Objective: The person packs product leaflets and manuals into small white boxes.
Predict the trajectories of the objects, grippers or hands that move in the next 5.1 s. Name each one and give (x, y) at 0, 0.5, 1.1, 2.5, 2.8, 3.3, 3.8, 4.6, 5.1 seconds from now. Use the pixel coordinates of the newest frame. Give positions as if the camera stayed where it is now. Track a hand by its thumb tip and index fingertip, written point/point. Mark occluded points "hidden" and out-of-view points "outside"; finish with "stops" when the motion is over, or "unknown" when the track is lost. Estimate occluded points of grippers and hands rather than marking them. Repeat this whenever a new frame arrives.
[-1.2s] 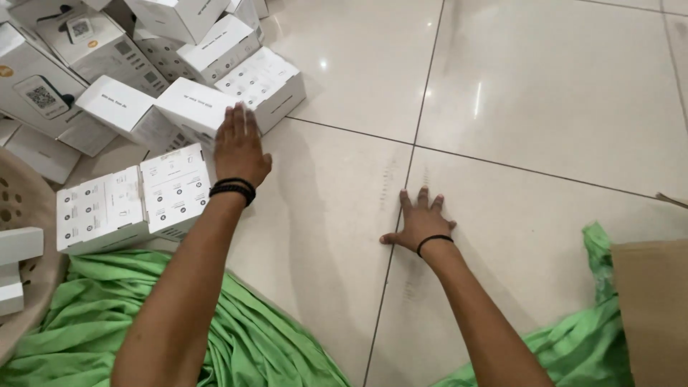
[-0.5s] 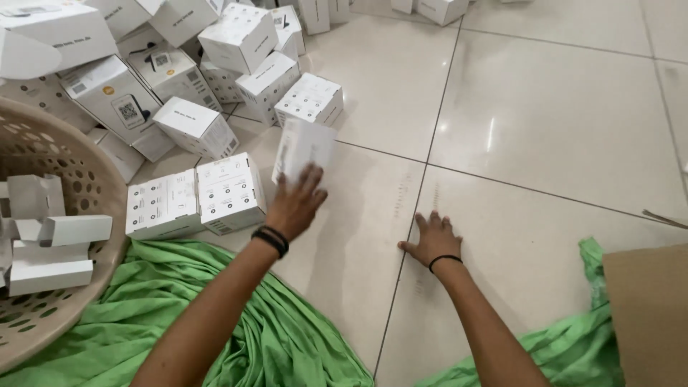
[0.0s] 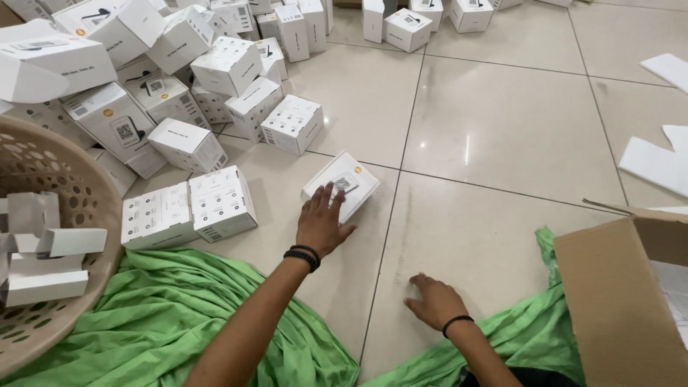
small white product box: (342, 185) (350, 189) (363, 210) (387, 259) (389, 265) (380, 280) stops
left hand: (353, 226)/(340, 191) (350, 249)/(349, 220) (338, 228)/(339, 197) (341, 258)/(335, 233) (376, 235)/(360, 193) (376, 269)/(382, 243) (579, 317)/(592, 288) outside outside
right hand: (408, 300)/(413, 279) (419, 264)/(428, 250) (404, 263)/(423, 231) (455, 249)/(446, 242) (414, 313)/(404, 284) (394, 344)/(403, 350) outside outside outside

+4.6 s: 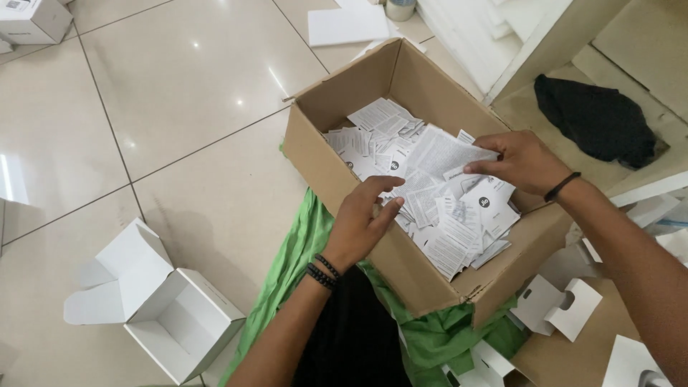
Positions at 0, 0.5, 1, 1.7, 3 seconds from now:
printed instruction leaflet: (444, 157) (478, 167) (433, 196) (398, 158) (322, 171)
Jio logo manual booklet: (487, 204) (487, 204) (487, 204) (498, 154) (360, 176)
left hand: (400, 200)/(399, 182) (417, 198)/(416, 187) (428, 191)/(418, 187) (370, 171)/(374, 173) (339, 189)/(331, 172)
right hand: (468, 172)/(474, 164) (501, 185)/(477, 177) (472, 182)/(458, 166) (512, 142)/(511, 126) (439, 166)/(436, 156)

